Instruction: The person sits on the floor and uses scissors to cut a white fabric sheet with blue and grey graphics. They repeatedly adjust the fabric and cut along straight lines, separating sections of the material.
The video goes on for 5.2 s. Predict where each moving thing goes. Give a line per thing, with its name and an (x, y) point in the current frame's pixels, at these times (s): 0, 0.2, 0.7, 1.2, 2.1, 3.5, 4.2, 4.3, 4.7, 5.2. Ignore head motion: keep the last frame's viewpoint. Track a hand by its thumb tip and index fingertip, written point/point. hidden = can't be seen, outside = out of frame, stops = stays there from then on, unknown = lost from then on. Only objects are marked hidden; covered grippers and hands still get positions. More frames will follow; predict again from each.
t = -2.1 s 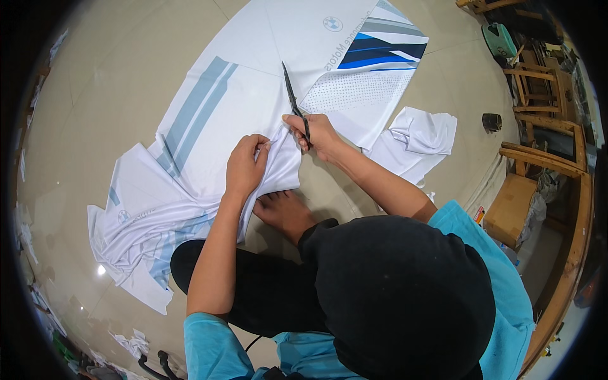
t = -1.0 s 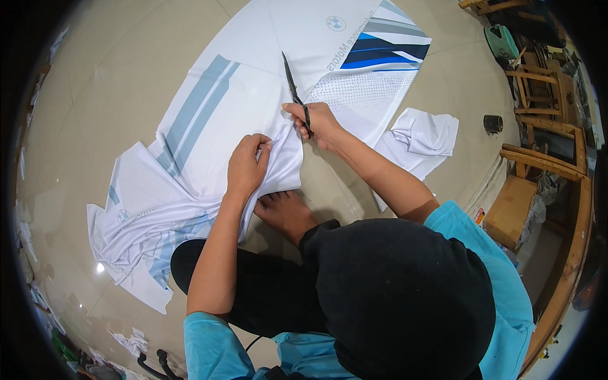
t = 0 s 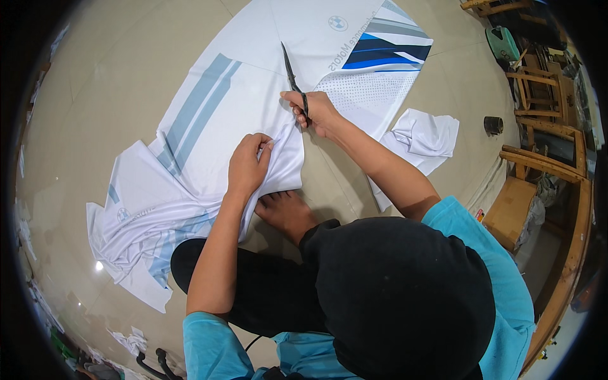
black scissors: (295, 86) (295, 84) (293, 85) (293, 76) (291, 67) (287, 56) (285, 44) (286, 45) (284, 40) (283, 37)
right hand: (281, 96)/(295, 106) (281, 93)/(296, 104) (281, 95)/(294, 105) (279, 84)/(293, 95) (277, 76)/(291, 85) (272, 64)/(285, 71) (271, 53)/(284, 60) (271, 54)/(284, 61) (271, 49)/(283, 57) (270, 46)/(281, 52)

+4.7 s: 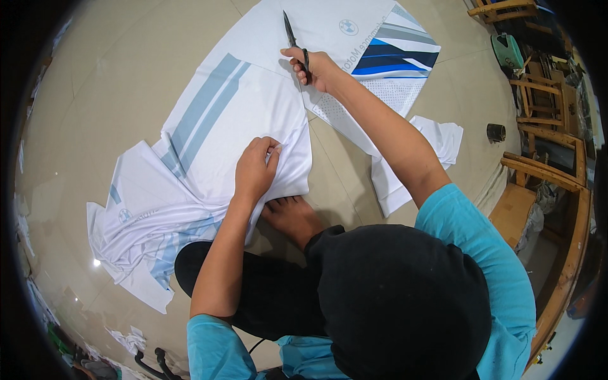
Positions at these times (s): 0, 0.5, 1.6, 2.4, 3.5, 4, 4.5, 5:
black scissors: (295, 46) (294, 42) (294, 35) (290, 25) outside (374, 68) (301, 119) (334, 101)
large white printed fabric sheet: (209, 161) (209, 161) (209, 160) (209, 161) (209, 158) (144, 211) (132, 241) (132, 241)
small white fabric panel with navy stripes: (367, 71) (367, 71) (367, 71) (367, 71) (367, 71) (367, 71) (337, 75) (231, 112)
left hand: (278, 149)/(275, 149) (279, 150)/(275, 149) (280, 150)/(276, 149) (279, 150)/(275, 148) (279, 150)/(275, 148) (139, 173)/(123, 176) (307, 157)/(291, 151) (144, 119)/(124, 109)
right hand: (280, 55)/(292, 63) (279, 51)/(291, 57) (278, 44)/(290, 50) (276, 33)/(287, 40) (281, 1)/(291, 11) (362, 88)/(380, 94) (292, 135)/(294, 136) (328, 118)/(339, 116)

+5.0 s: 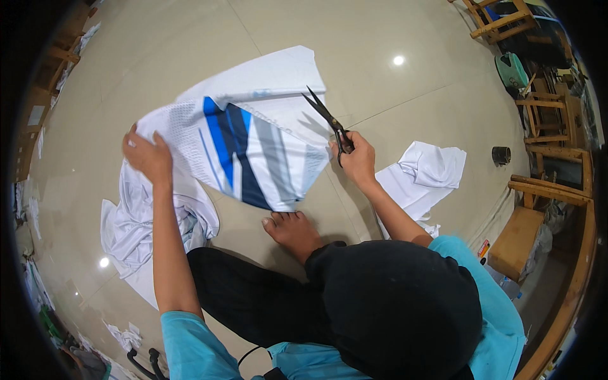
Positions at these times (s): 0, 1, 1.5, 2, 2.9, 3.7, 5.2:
black scissors: (336, 126) (343, 148) (337, 186) (321, 179) (308, 175) (308, 173) (304, 168)
small white fabric panel with navy stripes: (242, 133) (230, 158) (218, 163) stops
left hand: (165, 132)/(148, 121) (265, 175)/(256, 152) (239, 190)/(223, 149) (260, 161)/(243, 131) (270, 164)/(246, 128) (270, 164)/(246, 127) unknown
right hand: (330, 142)/(341, 141) (334, 160)/(342, 172) (332, 196)/(347, 204) (316, 190)/(331, 198) (302, 186)/(320, 195) (302, 187)/(319, 195) (297, 181)/(312, 188)

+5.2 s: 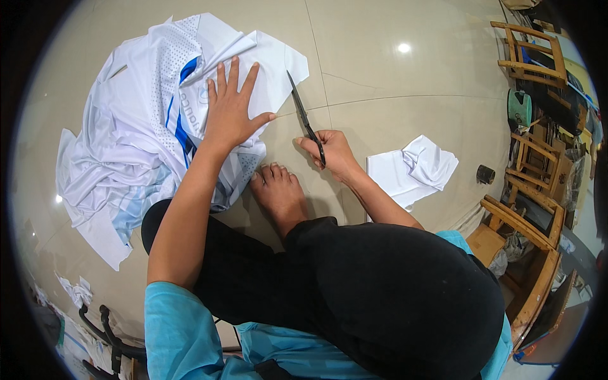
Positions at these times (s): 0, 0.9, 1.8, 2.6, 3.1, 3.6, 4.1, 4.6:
black scissors: (309, 127) (306, 124) (300, 122) (293, 116) (291, 109) (289, 106) (289, 102) (290, 96)
right hand: (298, 140)/(311, 151) (294, 135)/(308, 146) (287, 133)/(299, 144) (279, 128)/(290, 138) (275, 119)/(287, 132) (275, 116)/(285, 130) (275, 113)/(282, 125) (277, 106)/(283, 119)

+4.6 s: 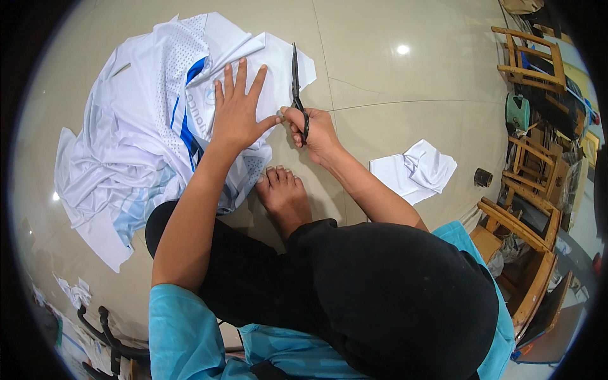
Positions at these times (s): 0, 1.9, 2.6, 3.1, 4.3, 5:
black scissors: (296, 100) (422, 148) hidden hidden (413, 165) (357, 132)
large white printed fabric sheet: (103, 180) (103, 180) (103, 180) (103, 180) (103, 180) (141, 193)
small white fabric panel with navy stripes: (210, 97) (249, 197) (261, 201) (197, 303) hidden hidden
right hand: (283, 109)/(288, 123) (385, 173)/(390, 167) (263, 174)/(263, 162) (263, 166)/(265, 154) (269, 169)/(270, 161) (339, 145)/(340, 147)

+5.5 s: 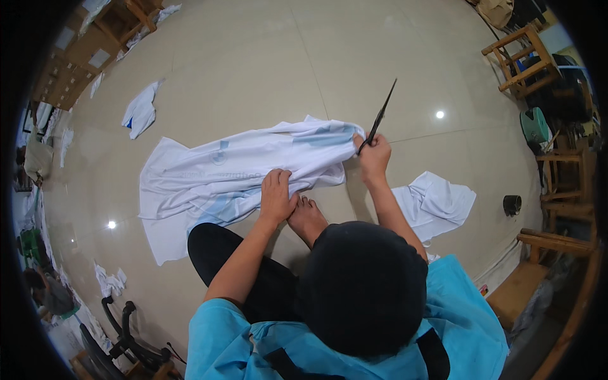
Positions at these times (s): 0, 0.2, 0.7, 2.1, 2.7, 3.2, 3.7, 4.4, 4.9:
black scissors: (376, 124) (397, 96) (333, 154) hidden (479, 72) (402, 98) (402, 130) (449, 174) (407, 95)
large white printed fabric sheet: (242, 176) (252, 171) (263, 161) (240, 31) (264, 54) (271, 87) (280, 99) (299, 130) (295, 111)
left hand: (293, 192)/(290, 173) (269, 189)/(269, 171) (260, 173)/(257, 159) unknown
right hand: (356, 134)/(362, 139) (379, 100)/(385, 109) (316, 175)/(339, 162) unknown

